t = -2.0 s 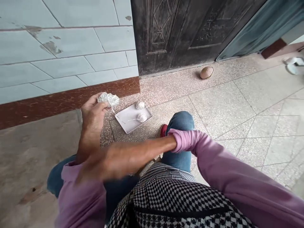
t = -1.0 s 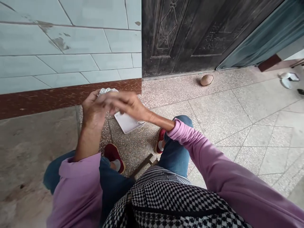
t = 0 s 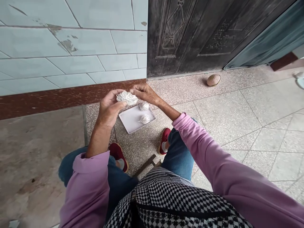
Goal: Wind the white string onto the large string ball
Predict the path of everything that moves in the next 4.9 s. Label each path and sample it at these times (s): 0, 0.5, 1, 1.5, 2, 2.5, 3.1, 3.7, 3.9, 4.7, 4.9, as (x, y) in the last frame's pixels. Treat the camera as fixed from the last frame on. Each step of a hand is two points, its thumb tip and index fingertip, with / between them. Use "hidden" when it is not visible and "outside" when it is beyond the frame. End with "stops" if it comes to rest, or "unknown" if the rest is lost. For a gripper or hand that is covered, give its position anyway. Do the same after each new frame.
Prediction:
large white string ball: (127, 98) (123, 95) (122, 98) (122, 98) (130, 104) (120, 97) (132, 106) (125, 107) (129, 107) (130, 102) (130, 97)
left hand: (129, 103)/(122, 94) (126, 97)/(116, 93) (124, 100)/(116, 96) (124, 99)/(119, 99) (132, 108)/(128, 104) (126, 100)/(117, 95) (133, 111)/(129, 99) (129, 112)/(126, 102) (131, 112)/(129, 97) (131, 106)/(130, 99) (131, 102)/(128, 93)
right hand: (123, 81)/(135, 96) (115, 103)/(131, 106) (114, 104)/(132, 107) (119, 103)/(133, 107) (126, 92)/(133, 99) (127, 109)/(132, 114) (126, 95)/(135, 101) (120, 101)/(131, 104) (124, 94)/(134, 100) (129, 91)/(136, 95) (129, 90)/(135, 96)

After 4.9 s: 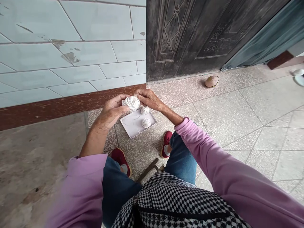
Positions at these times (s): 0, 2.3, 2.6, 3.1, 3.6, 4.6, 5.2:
large white string ball: (132, 103) (122, 97) (123, 97) (121, 96) (133, 105) (125, 100) (135, 106)
left hand: (133, 108)/(130, 99) (124, 95)/(118, 93) (125, 95)/(119, 94) (125, 95)/(117, 94) (136, 109)/(132, 102) (134, 103)/(125, 99) (138, 108)/(136, 105)
right hand: (130, 96)/(137, 101) (139, 104)/(137, 102) (124, 106)/(125, 99) (128, 107)/(131, 110) (125, 90)/(139, 99) (128, 106)/(132, 112) (128, 92)/(142, 97)

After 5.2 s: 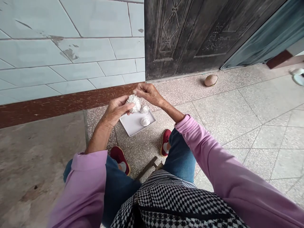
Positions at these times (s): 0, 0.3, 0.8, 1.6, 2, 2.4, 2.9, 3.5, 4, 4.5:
large white string ball: (133, 103) (109, 90) (40, 91) (115, 93) (129, 102) (131, 103) (128, 100) (120, 96) (133, 105) (129, 101)
left hand: (136, 104)/(135, 102) (107, 91)/(108, 87) (28, 82)/(44, 97) (119, 94)/(112, 90) (132, 101)/(130, 102) (133, 102)/(133, 103) (131, 102)/(129, 97) (126, 99)/(116, 92) (135, 107)/(135, 102) (133, 102)/(131, 98)
right hand: (126, 89)/(141, 94) (124, 95)/(134, 101) (154, 91)/(158, 93) (115, 102)/(123, 108) (122, 87)/(133, 97) (121, 86)/(137, 94) (121, 88)/(134, 96) (125, 108)/(127, 111) (131, 92)/(138, 97) (125, 88)/(138, 95)

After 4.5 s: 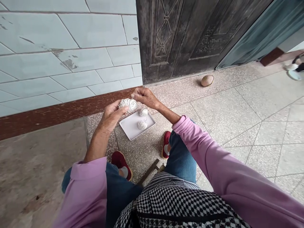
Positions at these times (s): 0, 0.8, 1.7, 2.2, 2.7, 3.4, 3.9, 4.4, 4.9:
large white string ball: (128, 105) (121, 105) (118, 103) (121, 104) (120, 104) (39, 95) (10, 115) outside (111, 96)
small white string ball: (142, 125) (142, 125) (134, 118) (134, 118) (134, 118) (146, 121) (149, 120) stops
left hand: (131, 106)/(130, 103) (128, 108)/(124, 106) (124, 105)/(119, 102) (123, 106)/(119, 102) (126, 106)/(123, 105) (19, 89)/(44, 89) unknown
right hand: (123, 93)/(136, 99) (119, 102)/(132, 107) (118, 106)/(126, 111) (126, 106)/(130, 111) (118, 103)/(132, 106) (124, 95)/(133, 101) (126, 91)/(138, 94) (142, 91)/(147, 94) (122, 110)/(121, 104)

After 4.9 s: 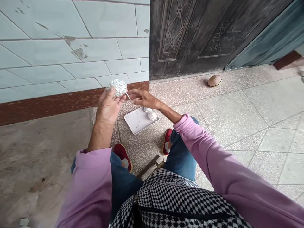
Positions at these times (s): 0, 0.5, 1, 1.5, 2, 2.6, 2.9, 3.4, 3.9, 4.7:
large white string ball: (117, 88) (130, 94) (136, 99) (131, 97) (124, 95) (132, 98) (131, 101) (127, 100) (129, 98) (131, 101)
left hand: (115, 87)/(113, 86) (136, 96)/(130, 92) (136, 98)/(134, 94) (133, 99)/(129, 93) (129, 97)/(120, 91) (133, 99)/(131, 94) (134, 104)/(131, 97) (126, 98)/(127, 96) (129, 98)/(126, 94) (132, 101)/(129, 98)
right hand: (127, 102)/(126, 97) (130, 95)/(136, 100) (130, 86)/(141, 94) unknown

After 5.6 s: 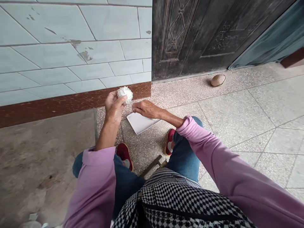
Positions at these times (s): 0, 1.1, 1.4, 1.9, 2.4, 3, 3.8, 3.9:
large white string ball: (125, 95) (126, 97) (142, 106) (129, 94) (132, 96) (135, 98) (136, 102) (138, 103)
small white string ball: hidden hidden (150, 116) (147, 117) (149, 123) (151, 120) (152, 114) (152, 114)
left hand: (128, 96)/(120, 92) (131, 96)/(124, 93) (142, 105)/(141, 101) (132, 96)/(128, 93) unknown
right hand: (133, 109)/(138, 113) (133, 106)/(138, 110) (137, 90)/(150, 95) (133, 99)/(138, 104) (133, 91)/(143, 98) (132, 89)/(141, 96) (134, 92)/(146, 97) (136, 89)/(147, 94)

